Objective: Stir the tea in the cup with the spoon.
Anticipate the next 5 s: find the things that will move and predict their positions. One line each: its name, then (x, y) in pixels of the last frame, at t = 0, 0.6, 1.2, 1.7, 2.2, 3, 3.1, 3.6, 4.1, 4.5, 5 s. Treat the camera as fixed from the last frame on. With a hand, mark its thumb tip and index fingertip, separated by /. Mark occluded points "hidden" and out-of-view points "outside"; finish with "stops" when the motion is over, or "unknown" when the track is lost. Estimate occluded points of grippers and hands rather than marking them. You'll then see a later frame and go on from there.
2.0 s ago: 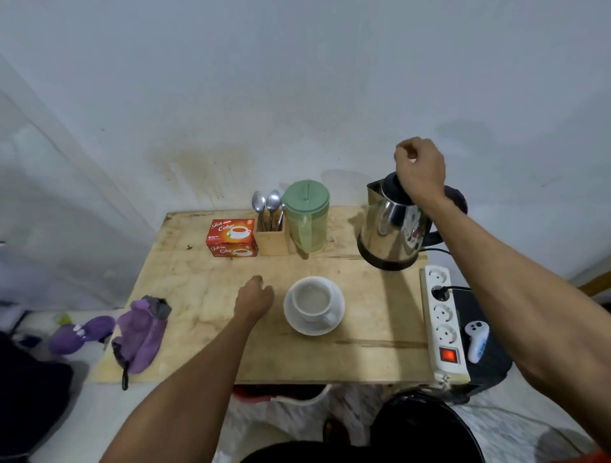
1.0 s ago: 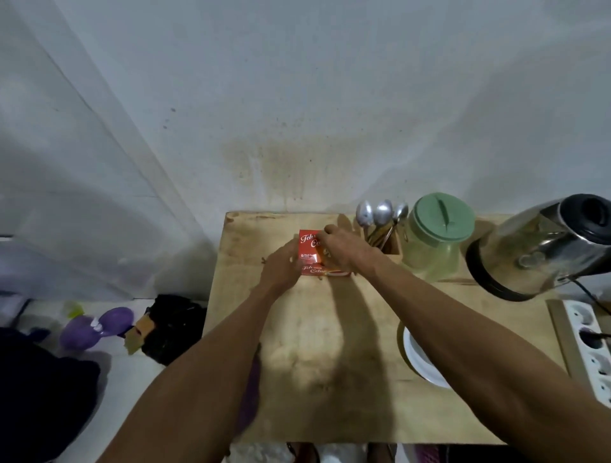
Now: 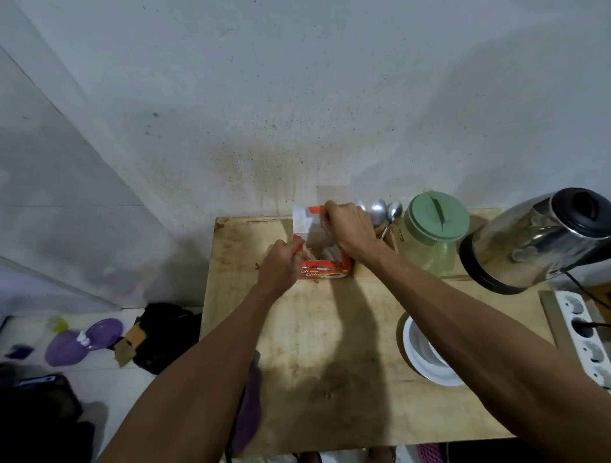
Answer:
tea bag on a string: hidden hidden (311, 251) (328, 256) (349, 279) (412, 305) (434, 318) (480, 367) (469, 358) (470, 350) (469, 350)
left hand: (298, 251)/(301, 239) (297, 254)/(300, 235) (295, 252)/(295, 240) (318, 233)/(323, 220) (315, 264)/(320, 251) (352, 292)/(346, 278) (373, 309)/(365, 294) (420, 371)/(419, 365) (423, 370)/(420, 360) (420, 367)/(413, 355) (420, 366)/(412, 353)
right hand: (326, 213)/(329, 218) (309, 253)/(310, 252) (323, 240)/(314, 247) (339, 230)/(341, 238) (359, 248)/(369, 254) (433, 276)/(440, 282) (456, 284)/(465, 295) (497, 334)/(500, 347) (480, 336)/(479, 342) (483, 325)/(480, 327) (483, 326)/(477, 326)

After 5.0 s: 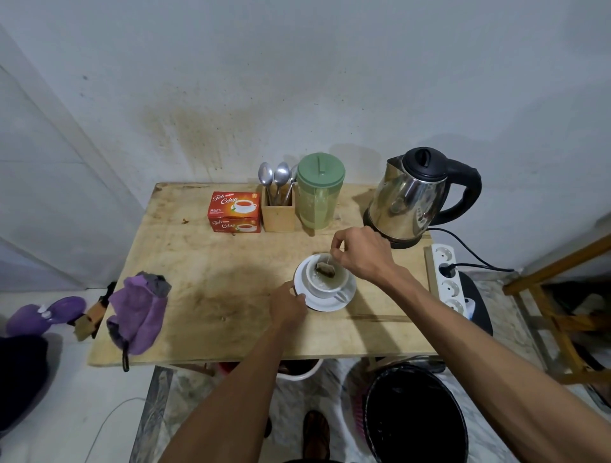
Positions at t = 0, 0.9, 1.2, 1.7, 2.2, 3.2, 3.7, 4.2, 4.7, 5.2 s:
right hand: (335, 249)/(334, 250) (334, 254)/(334, 256) (335, 264)/(333, 264) (333, 261)/(332, 261) (332, 259)/(331, 260) (333, 262)/(331, 262) (332, 262)/(330, 263) (330, 259)/(329, 260) (331, 253)/(330, 254) (331, 251)/(334, 253)

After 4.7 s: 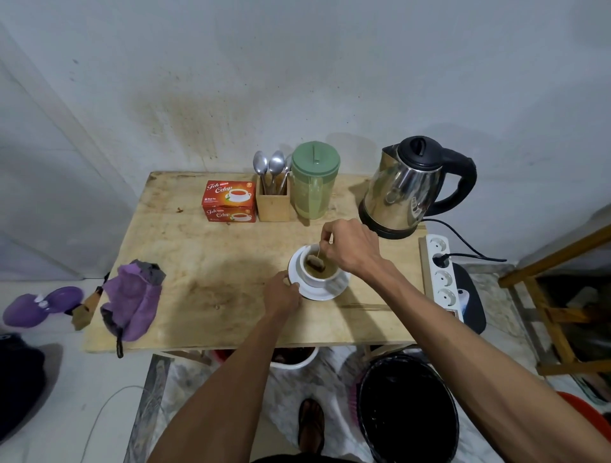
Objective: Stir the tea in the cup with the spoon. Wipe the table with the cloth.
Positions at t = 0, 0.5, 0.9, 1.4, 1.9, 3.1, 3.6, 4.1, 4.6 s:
tea bag on a string: (316, 262) (317, 259) (318, 264) (321, 269) (377, 288) (404, 295) (398, 286) (411, 282) (423, 296)
white teacup: (320, 266) (320, 266) (319, 263) (321, 266) (378, 283) (397, 291) stops
white saucer: (319, 273) (319, 273) (316, 269) (317, 270) (373, 289) (390, 296) stops
left hand: (298, 284)/(293, 277) (299, 287)/(295, 284) (291, 276)/(295, 270) (295, 275)/(299, 265) (349, 289)/(353, 280) (364, 298)/(366, 286) stops
right hand: (324, 241)/(323, 243) (324, 240)/(327, 241) (357, 274)/(354, 279) (336, 298)/(330, 302) (388, 322)/(382, 322) (427, 283)/(419, 285) (423, 288)/(411, 286) (437, 276)/(430, 278) (457, 292)/(453, 296)

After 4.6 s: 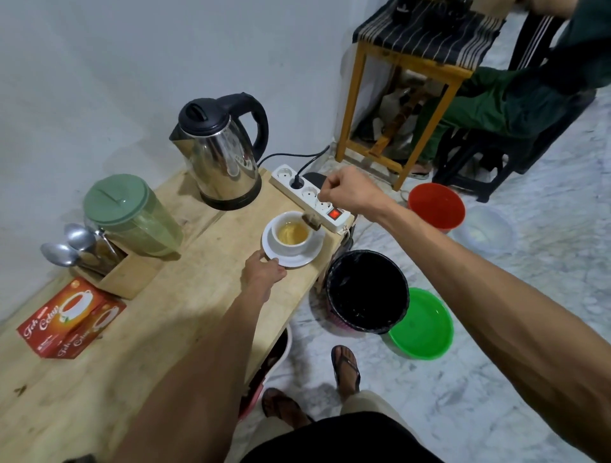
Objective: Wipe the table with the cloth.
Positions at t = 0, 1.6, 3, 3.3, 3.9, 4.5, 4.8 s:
purple cloth: outside outside outside (112, 380) (210, 242) (177, 304) (158, 315)
right hand: (326, 198)/(327, 203) (351, 256)/(355, 262) outside (108, 382)/(105, 351) (203, 255)/(209, 227) (191, 314)/(171, 300) (174, 326)/(152, 311)

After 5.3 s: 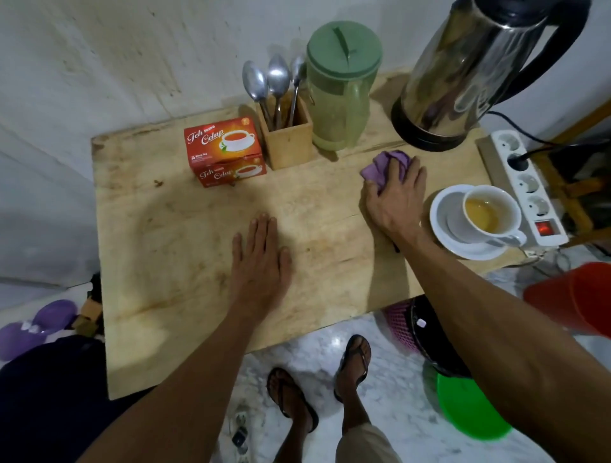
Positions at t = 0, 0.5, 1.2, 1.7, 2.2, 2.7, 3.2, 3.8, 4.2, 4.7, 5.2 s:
purple cloth: (386, 172) (362, 232) (372, 170) (278, 213) (208, 240) (293, 218) (378, 220) (292, 223) (164, 283) (131, 251) (235, 253)
left hand: (282, 250)/(268, 222) (283, 250)/(269, 221) (281, 250)/(270, 222) (251, 264)/(237, 240) (213, 273)/(199, 250) (215, 274)/(197, 249) (216, 272)/(198, 245) (177, 300)/(157, 274) (157, 310)/(142, 284) stops
right hand: (377, 182)/(398, 161) (369, 241)/(354, 229) (375, 175)/(382, 163) (294, 223)/(287, 204) (231, 255)/(220, 226) (308, 237)/(301, 210) (383, 237)/(387, 213) (300, 220)/(304, 208) (198, 282)/(186, 260) (169, 250)/(157, 232) (257, 266)/(256, 238)

